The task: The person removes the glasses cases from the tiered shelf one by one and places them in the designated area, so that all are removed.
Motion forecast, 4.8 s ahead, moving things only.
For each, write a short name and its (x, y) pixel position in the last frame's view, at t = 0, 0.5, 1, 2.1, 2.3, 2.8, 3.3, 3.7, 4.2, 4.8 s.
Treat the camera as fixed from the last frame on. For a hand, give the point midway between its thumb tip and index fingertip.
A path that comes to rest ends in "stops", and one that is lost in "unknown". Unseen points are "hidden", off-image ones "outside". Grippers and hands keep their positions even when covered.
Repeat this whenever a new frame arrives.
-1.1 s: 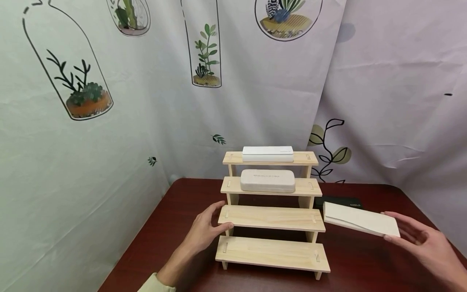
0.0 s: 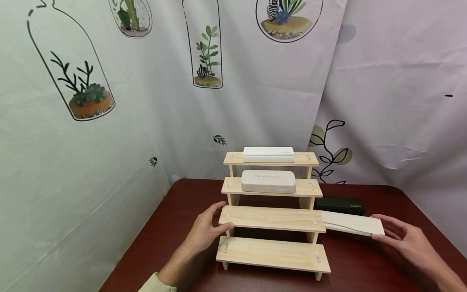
flat cream glasses case with flap: (351, 223) (349, 222) (348, 220) (341, 212) (340, 211) (340, 211) (339, 211) (338, 211) (341, 215) (341, 215)
right hand: (373, 226) (371, 227) (370, 225) (365, 218) (364, 218) (364, 217) (364, 216) (365, 217) (369, 211) (363, 198)

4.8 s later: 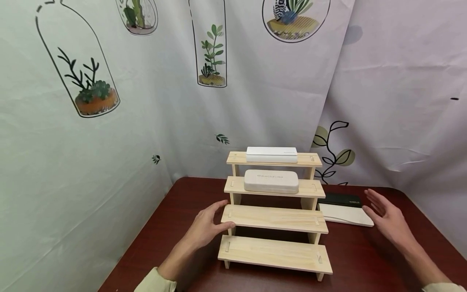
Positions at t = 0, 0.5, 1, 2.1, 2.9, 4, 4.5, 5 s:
right hand: (366, 200) (348, 191) (328, 188) (303, 183) (295, 180) (290, 181) stops

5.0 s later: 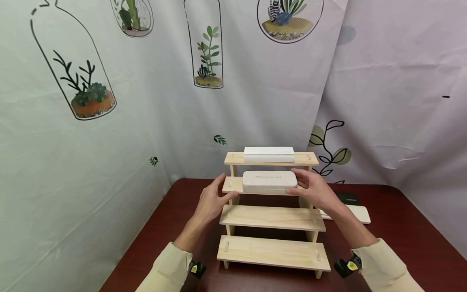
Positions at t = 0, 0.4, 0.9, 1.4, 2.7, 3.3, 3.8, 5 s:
rounded beige glasses case with lettering: (269, 182) (269, 181) (270, 182) (272, 184) (284, 189) (288, 189) (293, 190) (308, 192)
right hand: (287, 181) (288, 181) (288, 182) (291, 184) (304, 189) (308, 190) (313, 192) (330, 194)

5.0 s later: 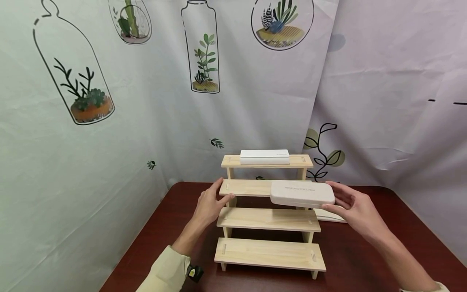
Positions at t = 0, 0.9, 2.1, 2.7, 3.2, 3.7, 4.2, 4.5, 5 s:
rounded beige glasses case with lettering: (302, 193) (325, 197) (355, 206) (355, 216) (349, 221) (344, 226) stops
right hand: (323, 195) (349, 201) (385, 212) (380, 219) (372, 224) (367, 227) stops

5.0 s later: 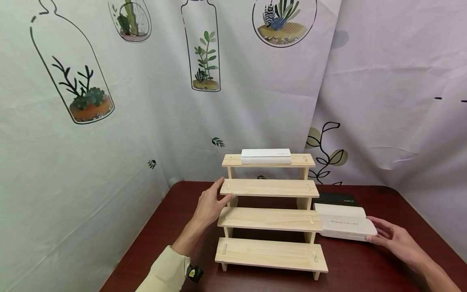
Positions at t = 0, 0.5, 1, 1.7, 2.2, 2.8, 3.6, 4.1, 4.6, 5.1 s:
rounded beige glasses case with lettering: (347, 227) (346, 228) (346, 228) (345, 229) (346, 230) (342, 235) stops
left hand: (225, 187) (225, 187) (224, 187) (225, 187) (224, 187) (225, 184) (223, 174) (223, 168) (226, 163) (227, 159)
right hand: (368, 228) (367, 230) (367, 230) (367, 230) (367, 228) (365, 200) (339, 177) (320, 167) (307, 159) (302, 154)

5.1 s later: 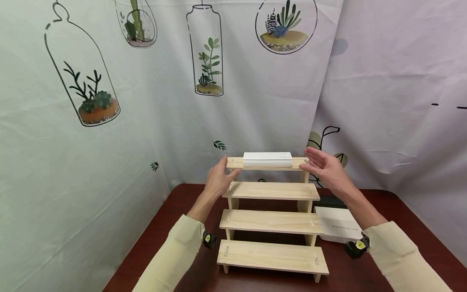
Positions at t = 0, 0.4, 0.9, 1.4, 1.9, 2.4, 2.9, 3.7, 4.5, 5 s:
white rectangular glasses case: (267, 159) (267, 159) (267, 159) (268, 159) (268, 160) (267, 160) (265, 159) (273, 159) (301, 166) (324, 176)
right hand: (303, 157) (292, 157) (287, 157) (285, 158) (284, 157) (283, 158) (282, 159) (292, 159) (322, 167) (349, 179)

